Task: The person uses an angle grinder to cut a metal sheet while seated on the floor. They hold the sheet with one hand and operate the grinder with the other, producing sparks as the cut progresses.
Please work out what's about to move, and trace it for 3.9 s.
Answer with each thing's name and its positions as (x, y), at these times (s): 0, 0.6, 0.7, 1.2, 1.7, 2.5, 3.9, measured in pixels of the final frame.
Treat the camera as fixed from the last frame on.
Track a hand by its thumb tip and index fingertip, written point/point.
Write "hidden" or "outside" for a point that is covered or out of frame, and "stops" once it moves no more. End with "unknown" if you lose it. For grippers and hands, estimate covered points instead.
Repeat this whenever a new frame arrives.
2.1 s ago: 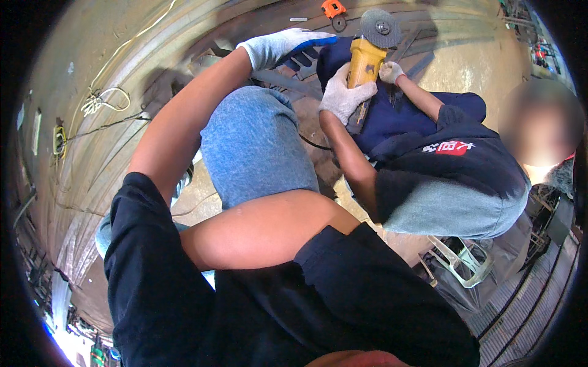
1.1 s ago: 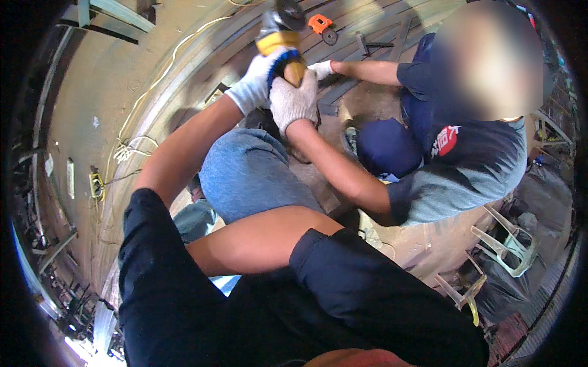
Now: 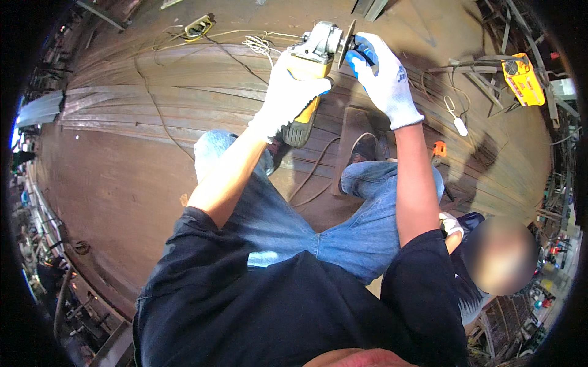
yellow angle grinder: (308, 78) (323, 75) (323, 73) (321, 72) (324, 65) (324, 64) (312, 86)
left hand: (331, 87)/(316, 55) (339, 95)/(318, 63) (339, 94)/(316, 62) (342, 88)/(320, 48) (345, 90)/(313, 44) (335, 79)/(316, 32) (336, 85)/(322, 52)
right hand: (348, 57)/(354, 39) (366, 60)/(369, 49) (366, 60)/(370, 48) (363, 68)/(370, 49) (367, 60)/(372, 41) (362, 58)/(366, 42) (367, 60)/(365, 59)

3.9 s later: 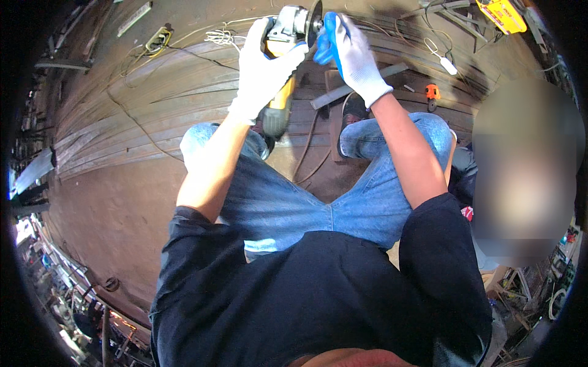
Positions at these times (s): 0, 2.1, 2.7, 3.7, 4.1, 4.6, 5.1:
yellow angle grinder: (283, 60) (271, 47) outside (334, 29) (334, 31) (331, 35) (329, 39)
left hand: (305, 51)/(282, 24) (251, 17)/(235, 13) (301, 8)/outside (347, 86)/(312, 47) (346, 87)/(309, 54) (336, 79)/(302, 56) (340, 83)/(309, 66)
right hand: (329, 18)/(327, 19) (277, 53)/(288, 34) outside (333, 8)/(326, 18) (332, 16)/(334, 26) (331, 22)/(337, 37) (307, 38)/(315, 42)

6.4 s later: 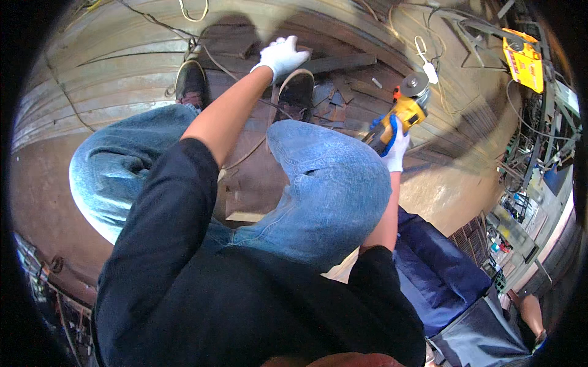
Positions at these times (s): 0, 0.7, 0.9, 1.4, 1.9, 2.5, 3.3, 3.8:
yellow angle grinder: (402, 115) (386, 144) (378, 144) (352, 124) (350, 132) (345, 130) (345, 127) (346, 124)
flat gray metal strip: (323, 64) (270, 64) (267, 69) stops
left hand: (307, 54)/(295, 46) (232, 48)/(226, 34) (225, 61)/(216, 49) (265, 59)/(258, 53) (277, 58)/(264, 69) (264, 60)/(256, 64) (272, 64)/(267, 64) (273, 64)/(265, 63)
right hand: (391, 117)/(394, 114) (380, 143)/(379, 138) (371, 143)/(373, 139) (345, 125)/(350, 122) (341, 133)/(346, 127) (336, 134)/(341, 127) (335, 131)/(340, 124) (338, 129)/(342, 122)

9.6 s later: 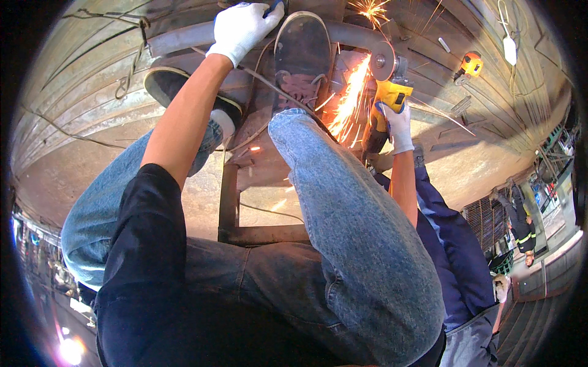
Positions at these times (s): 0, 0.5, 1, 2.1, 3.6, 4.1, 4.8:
yellow angle grinder: (390, 98) (391, 96) (391, 96) (392, 94) (394, 89) stops
left hand: (267, 14)/(276, 8) (272, 14)/(271, 9) (280, 9)/(262, 13) stops
right hand: (377, 104)/(383, 93) (377, 102)/(383, 93) (376, 102)/(383, 92) (378, 101)/(385, 89) (381, 96)/(389, 87) (382, 94)/(386, 85) (381, 90)/(386, 80)

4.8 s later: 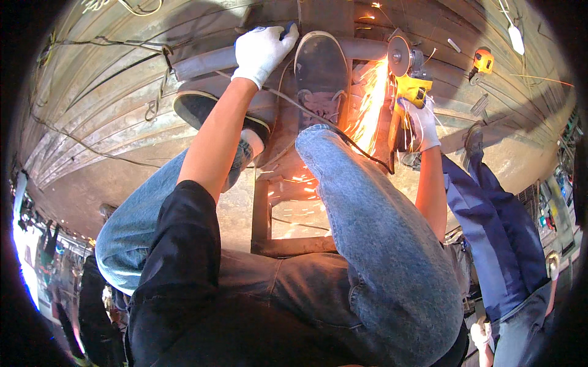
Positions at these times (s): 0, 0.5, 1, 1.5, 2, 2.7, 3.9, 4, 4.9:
yellow angle grinder: (411, 93) (412, 91) (413, 87) (418, 90) (418, 116) (409, 113) (400, 103) stops
flat gray metal strip: (288, 50) (288, 49) (287, 49) (286, 49) (285, 48) (280, 47) stops
left hand: (295, 31)/(280, 34) (295, 30)/(281, 36) (285, 34)/(290, 31) (296, 31)/(282, 34) (289, 28)/(271, 31) (274, 30)/(260, 37) (280, 25)/(265, 26) (299, 24)/(283, 20) (323, 26)/outside
right hand: (399, 99)/(402, 88) (403, 96)/(406, 85) (400, 93)/(405, 83) (407, 94)/(408, 83) (409, 123)/(412, 108) (395, 129)/(401, 115) (386, 121)/(392, 103) stops

